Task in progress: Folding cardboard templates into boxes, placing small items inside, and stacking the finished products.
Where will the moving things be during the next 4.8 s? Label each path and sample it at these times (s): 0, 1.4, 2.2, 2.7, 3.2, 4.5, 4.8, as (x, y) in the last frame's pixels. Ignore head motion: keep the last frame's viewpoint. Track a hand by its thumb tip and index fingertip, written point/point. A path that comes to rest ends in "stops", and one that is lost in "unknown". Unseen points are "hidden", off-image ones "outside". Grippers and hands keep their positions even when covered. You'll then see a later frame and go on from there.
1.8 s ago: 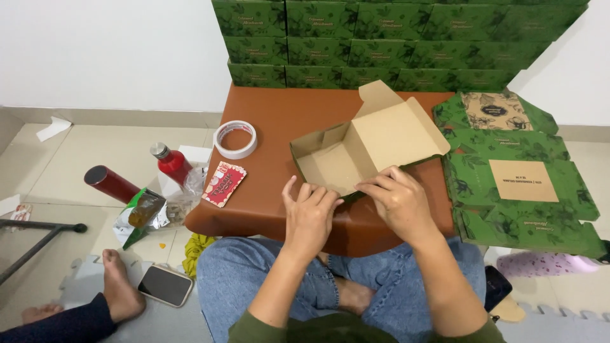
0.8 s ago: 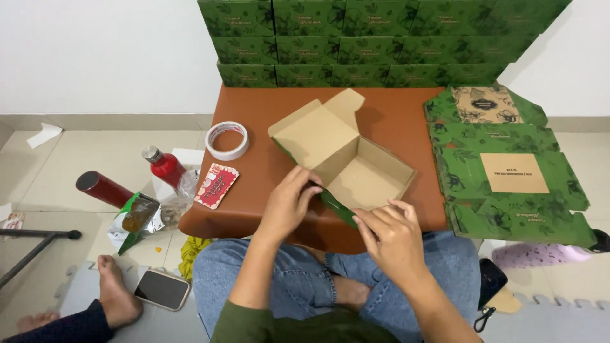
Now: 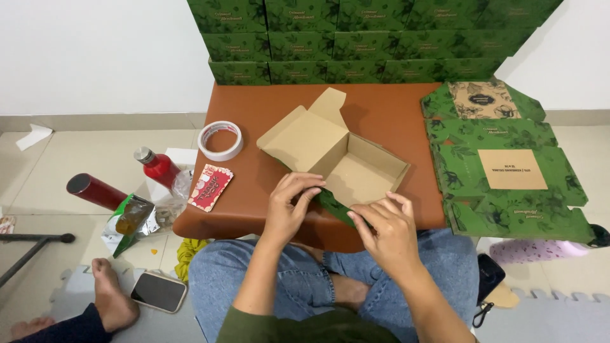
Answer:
green floral cardboard box: (341, 164) (351, 171) (351, 155) (351, 155) (356, 160) (362, 181) (363, 182)
small red patterned card: (210, 187) (214, 182) (359, 170) (352, 177) (355, 178) hidden hidden
left hand: (321, 187)/(326, 185) (221, 193)/(220, 191) (339, 171)/(341, 172) (332, 178)/(336, 185) (346, 153)/(346, 153) (317, 198)/(313, 167) (325, 207)/(327, 177)
right hand: (352, 212)/(351, 211) (345, 215)/(329, 210) (376, 170)/(376, 176) (365, 171)/(366, 182) (398, 103)/(423, 69) (402, 197)/(393, 160) (401, 197)/(406, 170)

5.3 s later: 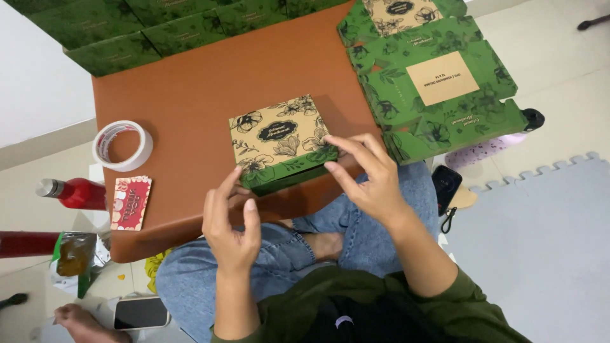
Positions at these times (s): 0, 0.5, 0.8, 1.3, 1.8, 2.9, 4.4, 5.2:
green floral cardboard box: (282, 145) (277, 151) (274, 154) (278, 156) (278, 142) outside hidden hidden
left hand: (252, 197)/(243, 169) (253, 192)/(249, 182) (250, 194)/(249, 185) (256, 205)/(251, 189) (251, 189)/(248, 171) outside (289, 155)/(272, 129) (404, 144)/(381, 100)
right hand: (326, 162)/(326, 140) (325, 163)/(322, 156) (327, 168)/(323, 165) (319, 187)/(326, 162) (327, 162)/(332, 142) outside (316, 175)/(313, 138) (413, 146)/(409, 126)

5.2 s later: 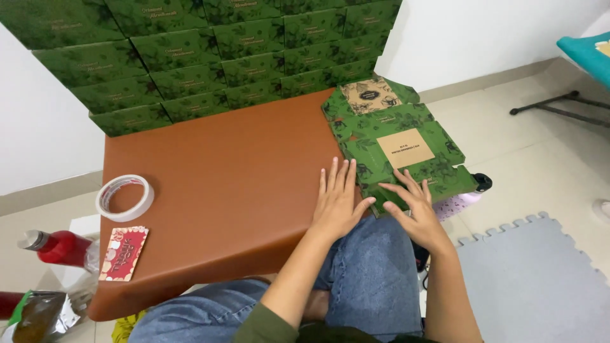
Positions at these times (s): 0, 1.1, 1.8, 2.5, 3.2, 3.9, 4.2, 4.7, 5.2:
flat green cardboard box template: (400, 145) (403, 112) (385, 144) (383, 107) (260, 164) (256, 172) (250, 172) stops
left hand: (375, 199)/(353, 162) (376, 205)/(347, 157) (375, 198)/(364, 167) (376, 186)/(343, 140) (327, 229)/(262, 193) (240, 253)/(241, 250) (222, 246)/(215, 236) (205, 228)/(191, 215) (205, 226)/(205, 216)
right hand: (382, 201)/(378, 184) (447, 137)/(445, 135) (383, 173)/(382, 172) (464, 145)/(472, 149) (352, 195)/(350, 173) (339, 214)/(350, 186) (331, 214)/(332, 206) (309, 195)/(315, 177) (217, 248)/(218, 219)

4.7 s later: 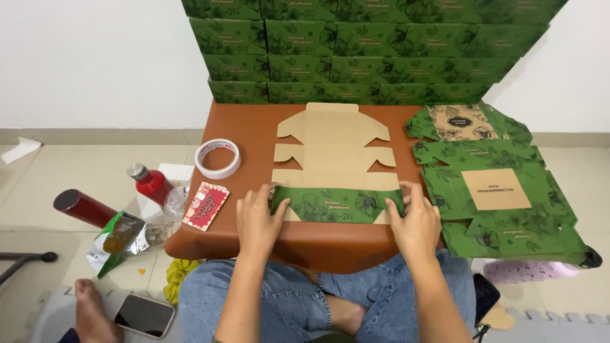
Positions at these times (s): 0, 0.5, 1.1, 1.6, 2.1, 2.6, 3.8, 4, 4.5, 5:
flat green cardboard box template: (335, 167) (334, 168) (335, 167) (335, 167) (340, 189) (345, 178) (337, 180) (336, 182) (332, 190) (335, 196)
left hand: (287, 204)/(279, 188) (286, 202)/(288, 193) (287, 202)/(288, 192) (280, 200)/(286, 191) (287, 255)/(288, 218) (284, 192)/(274, 203) (287, 192)/(276, 183) (279, 181)/(271, 170) (307, 140)/(310, 128) (342, 204)/(336, 180)
right hand: (388, 203)/(400, 187) (292, 225)/(299, 199) (362, 223)/(370, 201) (311, 215)/(311, 194) (384, 261)/(378, 221) (396, 191)/(423, 166) (377, 187)/(378, 168) (378, 196)/(379, 180) (338, 244)/(350, 225) (351, 222)/(371, 193)

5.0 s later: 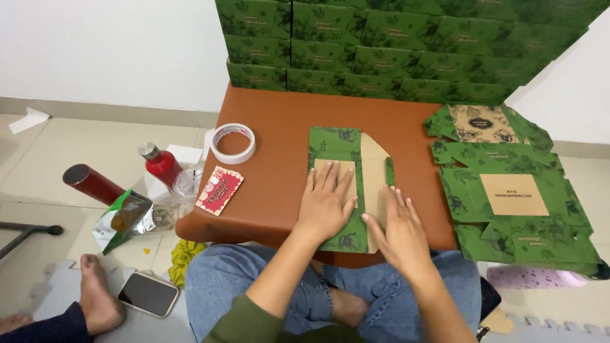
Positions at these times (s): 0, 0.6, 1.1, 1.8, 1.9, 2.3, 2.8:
flat green cardboard box template: (349, 189) (350, 187) (351, 187) (327, 192) stops
left hand: (356, 197)/(350, 172) (370, 215)/(358, 169) (371, 206)/(361, 183) (297, 205)/(299, 171) (301, 206)/(319, 176) (304, 206)/(323, 183) (290, 197)/(300, 162)
right hand: (364, 216)/(386, 188) (377, 221)/(386, 202) (399, 208)/(399, 194) (337, 219)/(334, 198) (335, 222)/(331, 196) (329, 158)/(341, 137) (346, 251)/(343, 207)

